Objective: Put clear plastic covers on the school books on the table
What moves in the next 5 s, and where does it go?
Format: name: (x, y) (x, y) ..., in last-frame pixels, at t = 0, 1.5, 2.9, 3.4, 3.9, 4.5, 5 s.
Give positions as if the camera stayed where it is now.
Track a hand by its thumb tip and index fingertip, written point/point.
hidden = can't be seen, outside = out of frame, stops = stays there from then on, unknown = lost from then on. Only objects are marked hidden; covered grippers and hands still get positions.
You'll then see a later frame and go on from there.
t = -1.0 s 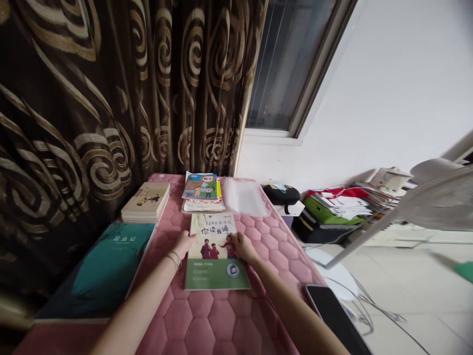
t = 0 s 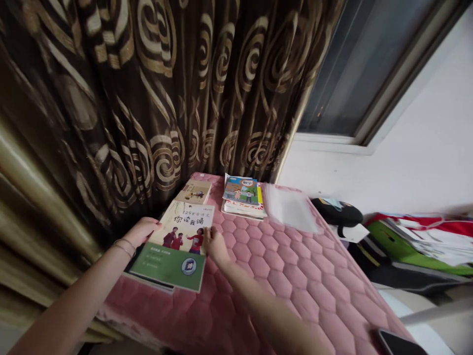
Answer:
green and cream poetry book: (178, 243) (164, 247) (171, 238) stops
clear plastic book cover: hidden hidden hidden (292, 204) (302, 221) (272, 270) (275, 271)
right hand: (207, 227)/(204, 232) (190, 240)/(189, 239) (290, 228)/(286, 224) (282, 214)/(280, 216) (297, 235)/(292, 225) (291, 276)/(288, 266) (302, 269)/(303, 266)

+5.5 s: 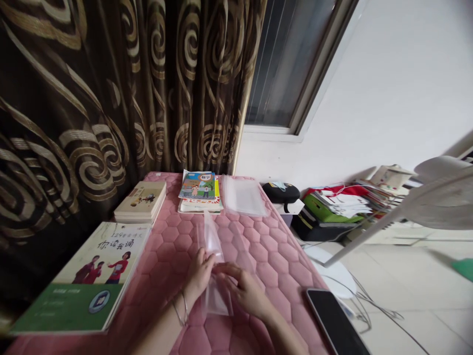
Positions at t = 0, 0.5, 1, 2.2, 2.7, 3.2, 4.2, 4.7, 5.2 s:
clear plastic book cover: (225, 262) (205, 266) (206, 262) (217, 261) (217, 260) (204, 259) stops
blue illustrated math textbook: (197, 185) (197, 185) (197, 185) (197, 185) (197, 185) (197, 185) (197, 190) (198, 195) (198, 200)
right hand: (222, 271)/(212, 270) (238, 250)/(235, 247) (254, 243)/(254, 253) (258, 246)/(255, 242) (237, 259)/(235, 243) (230, 235)/(229, 232) (205, 206)/(203, 208) (213, 199)/(215, 206) (211, 209)/(211, 213)

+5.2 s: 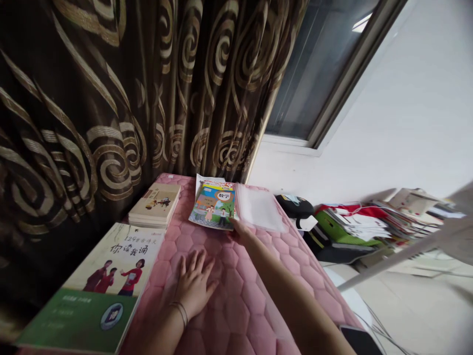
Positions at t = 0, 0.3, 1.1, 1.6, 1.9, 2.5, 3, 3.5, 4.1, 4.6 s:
blue illustrated math textbook: (214, 207) (216, 206) (264, 278) (261, 276) (261, 277) stops
left hand: (214, 281)/(214, 259) (214, 280)/(214, 259) (214, 280)/(215, 259) (240, 308)/(236, 276) (240, 337)/(239, 281) (239, 331)/(239, 284) (244, 335)/(241, 285) stops
right hand: (227, 218)/(227, 222) (229, 214)/(230, 219) (286, 294)/(290, 307) (280, 266)/(282, 277) (281, 267)/(283, 276) stops

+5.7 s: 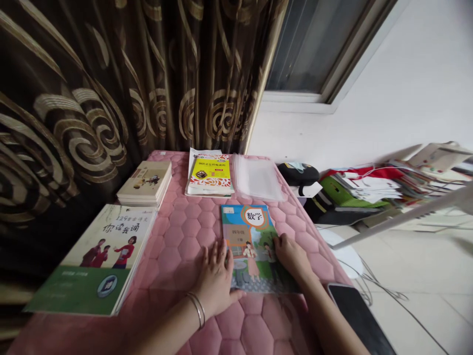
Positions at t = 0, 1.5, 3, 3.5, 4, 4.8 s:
clear plastic book cover: (214, 245) (214, 245) (208, 225) (220, 220) (214, 221) (214, 221)
blue illustrated math textbook: (253, 247) (252, 244) (231, 277) (226, 271) (221, 265) (220, 262)
left hand: (244, 294)/(232, 250) (239, 268)/(236, 247) (183, 190)/(186, 190) (215, 178)/(217, 179) (223, 222)/(227, 219) (205, 309)/(217, 278)
right hand: (276, 237)/(278, 242) (245, 252)/(243, 233) (256, 287)/(261, 296) unknown

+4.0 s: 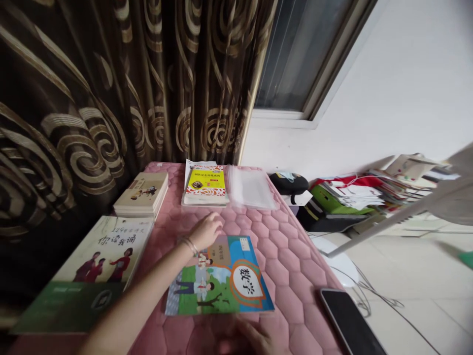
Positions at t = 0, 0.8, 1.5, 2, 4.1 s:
left hand: (219, 230)/(223, 228) (203, 321)/(214, 287) (187, 313)/(201, 287) (184, 286)/(188, 280) unknown
right hand: (237, 312)/(230, 330) (238, 316)/(228, 283) (237, 315)/(227, 286) (243, 291)/(234, 290) (200, 255)/(193, 238)

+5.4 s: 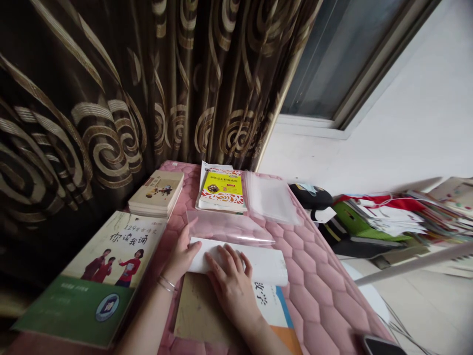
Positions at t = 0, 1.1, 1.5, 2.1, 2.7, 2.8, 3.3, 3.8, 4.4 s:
clear plastic book cover: (228, 230) (228, 229) (229, 229) (235, 228) (228, 225) (228, 225) (232, 224) stops
left hand: (205, 240)/(198, 218) (208, 244)/(202, 222) (207, 242)/(202, 221) (205, 241)/(204, 224) (203, 235)/(199, 223) (204, 236)/(199, 223) (203, 235)/(197, 228) stops
right hand: (210, 271)/(206, 254) (211, 275)/(208, 254) (211, 274)/(209, 254) (215, 269)/(211, 251) (274, 240)/(277, 229) (274, 242)/(275, 229) (277, 244)/(286, 226) (276, 245)/(282, 227) (279, 244)/(277, 237)

